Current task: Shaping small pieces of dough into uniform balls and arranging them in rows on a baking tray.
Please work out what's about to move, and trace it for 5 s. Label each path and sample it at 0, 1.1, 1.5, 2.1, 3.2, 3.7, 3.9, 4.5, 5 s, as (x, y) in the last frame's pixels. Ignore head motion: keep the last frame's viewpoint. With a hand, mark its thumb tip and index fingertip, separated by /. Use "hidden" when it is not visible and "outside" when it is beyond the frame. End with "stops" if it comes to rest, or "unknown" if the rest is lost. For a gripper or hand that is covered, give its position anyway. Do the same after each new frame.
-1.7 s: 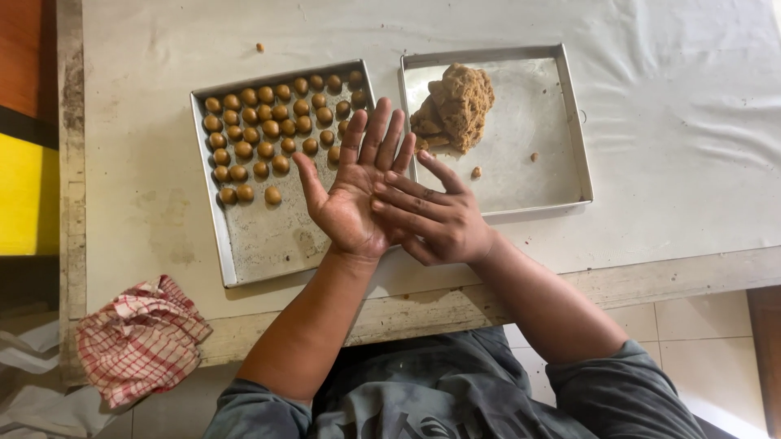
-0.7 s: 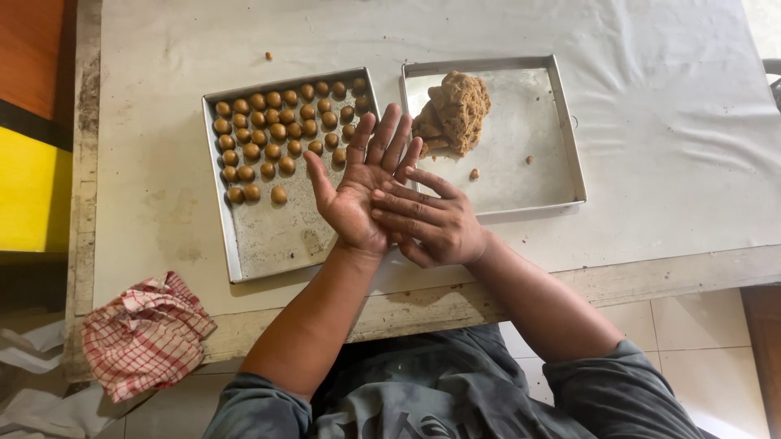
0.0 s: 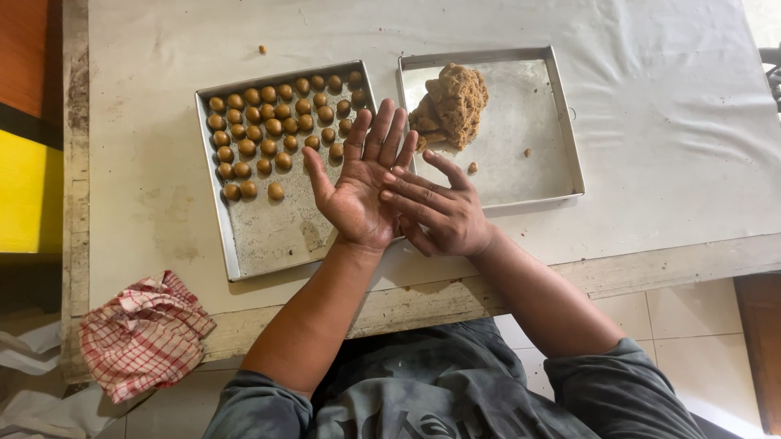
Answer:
small dough ball: hidden hidden hidden hidden hidden hidden hidden (408, 162) (437, 167)
left hand: (302, 154)/(366, 110) (334, 142)/(385, 112) (347, 138)/(390, 112) (326, 144)/(388, 114) (306, 150)/(369, 111) (305, 150)/(365, 110) (308, 151)/(370, 110) (319, 144)/(396, 106) (439, 189)/(443, 167)
right hand: (403, 217)/(379, 197) (399, 205)/(374, 172) (402, 208)/(380, 175) (406, 213)/(390, 179) (396, 230)/(372, 188) (403, 257)/(368, 233) (398, 224)/(375, 195) (408, 185)/(403, 159) (434, 180)/(449, 160)

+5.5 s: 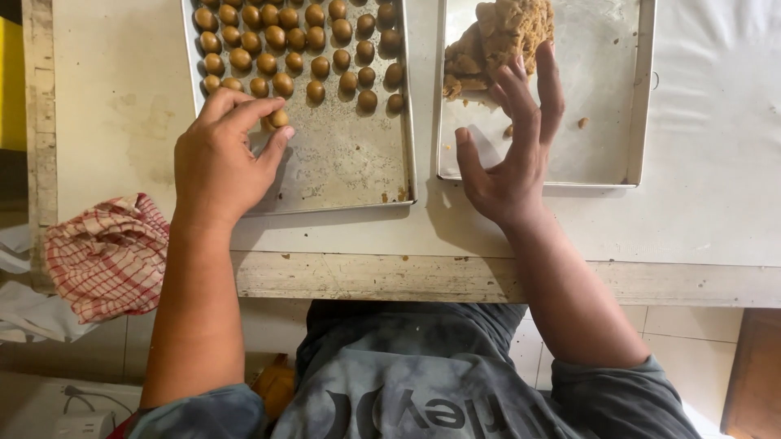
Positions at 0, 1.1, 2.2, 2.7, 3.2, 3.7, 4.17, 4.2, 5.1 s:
small dough ball: (278, 118) (296, 108) stops
left hand: (289, 131)/(281, 105) (289, 135)/(280, 105) (359, 129)/(341, 102) (411, 180)/(405, 166) (407, 171)/(403, 161) (401, 175)/(405, 157) (401, 173)/(401, 158) (400, 173)/(401, 158) (395, 167)/(396, 155)
right hand: (468, 121)/(501, 76) (473, 125)/(489, 79) (499, 48)/outside (531, 14)/outside outside (552, 21)/(554, 11) (598, 13)/(586, 44) (595, 15)/(582, 39) (596, 17)/(595, 26)

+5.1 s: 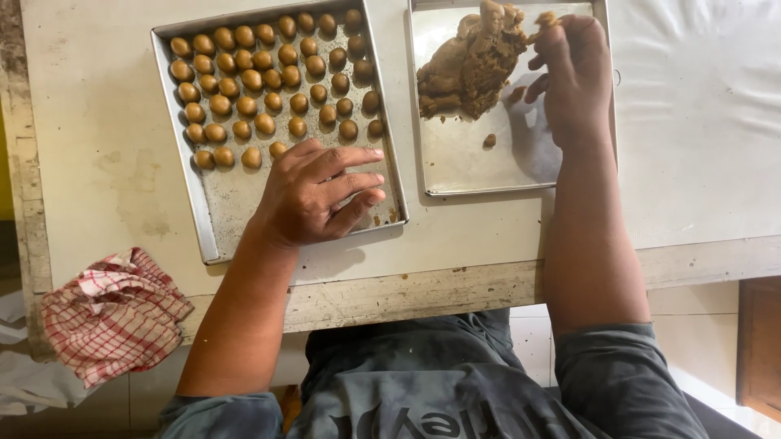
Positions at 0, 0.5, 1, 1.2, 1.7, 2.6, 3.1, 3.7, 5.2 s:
small dough ball: (547, 19) (521, 42) (540, 62) (536, 57) (524, 44) (422, 104) hidden hidden hidden
left hand: (382, 192)/(381, 180) (380, 180)/(375, 180) (370, 172)/(369, 174) (370, 173)/(367, 172) (381, 172)/(367, 178) (414, 123)/(419, 105) (460, 170)/(468, 135) (439, 149)/(447, 136) (433, 140)/(441, 128)
right hand: (551, 28)/(552, 36) (536, 54)/(522, 39) (513, 46)/(533, 51) (540, 37)/(534, 43) (534, 51)/(520, 21) (429, 113)/(428, 104) (585, 64)/(534, 79) (573, 102)/(575, 94) (475, 135)/(472, 132)

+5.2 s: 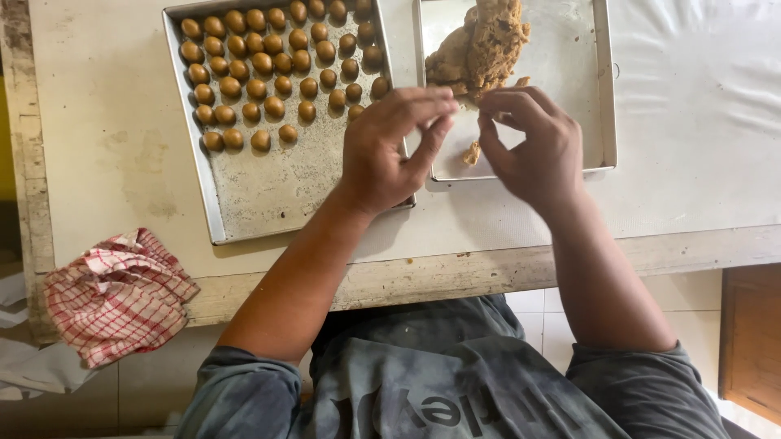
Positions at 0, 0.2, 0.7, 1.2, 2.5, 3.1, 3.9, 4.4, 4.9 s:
left hand: (445, 118)/(453, 106) (351, 80)/(426, 61) (303, 104)/(383, 43) (311, 108)/(380, 60) (337, 125)/(404, 47) (420, 110)/(438, 87) (352, 109)/(422, 53) (346, 109)/(408, 47) (332, 106)/(401, 42)
right hand: (483, 117)/(481, 113) (403, 155)/(387, 149) (344, 199)/(307, 138) (339, 211)/(288, 156) (365, 245)/(325, 192) (430, 102)/(438, 19) (415, 177)/(391, 110) (404, 201)/(378, 154) (422, 175)/(393, 129)

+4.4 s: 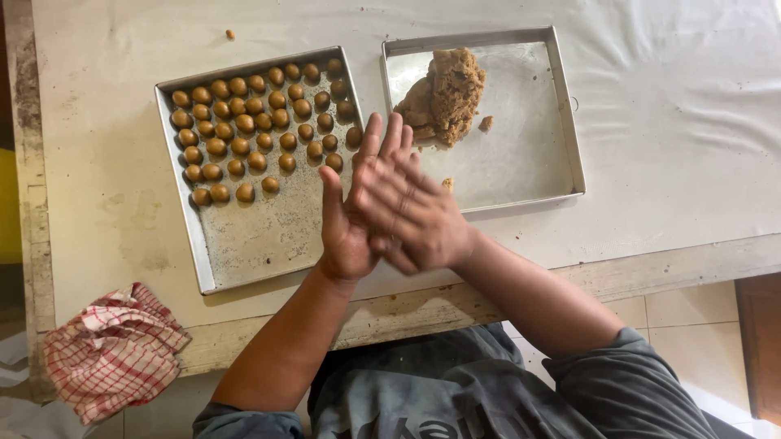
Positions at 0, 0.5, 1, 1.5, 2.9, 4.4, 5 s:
small dough ball: hidden hidden (352, 210) (335, 217) hidden hidden (406, 264)
left hand: (314, 167)/(370, 107) (301, 165)/(363, 103) (272, 162)/(332, 100) (236, 167)/(296, 97) (370, 181)/(426, 188) (351, 246)/(409, 195) (405, 277)/(418, 241)
right hand: (376, 244)/(348, 204) (390, 220)/(361, 180) (386, 257)/(351, 229) (375, 271)/(338, 241) (388, 224)/(361, 150) outside (440, 187)/(402, 166)

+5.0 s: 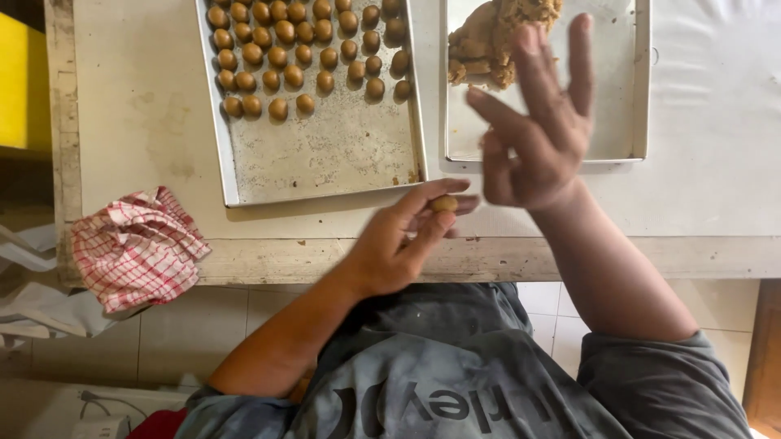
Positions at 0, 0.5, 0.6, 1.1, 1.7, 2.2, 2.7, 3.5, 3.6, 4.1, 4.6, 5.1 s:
small dough ball: (444, 204) (308, 108) (311, 105) (345, 100) (379, 107) (393, 109) (408, 111) stops
large lump of brown dough: (494, 39) (494, 39) (494, 39) (494, 39) (494, 39) (494, 39) (494, 39) (494, 39) (494, 39) (504, 33) (510, 29) (510, 29)
left hand: (443, 215)/(461, 182) (313, 125)/(302, 92) (317, 122)/(304, 99) (350, 113)/(344, 94) (386, 114)/(385, 102) (406, 129)/(413, 114) (327, 82)/(296, 52) (326, 142)/(287, 83) (332, 131)/(288, 64) (338, 62)/(314, 12) (342, 63)/(311, 2) (440, 73)/outside
right hand: (498, 122)/(461, 91) (578, 62)/(575, 36) (577, 63)/(575, 35) (573, 64)/(565, 38) (568, 63)/(559, 42) (568, 66)/(554, 48) (568, 63)/(552, 45) (559, 64)/(544, 42) (558, 67)/(543, 43) (520, 65)/outside (513, 80)/(555, 42) (503, 81)/(549, 32)

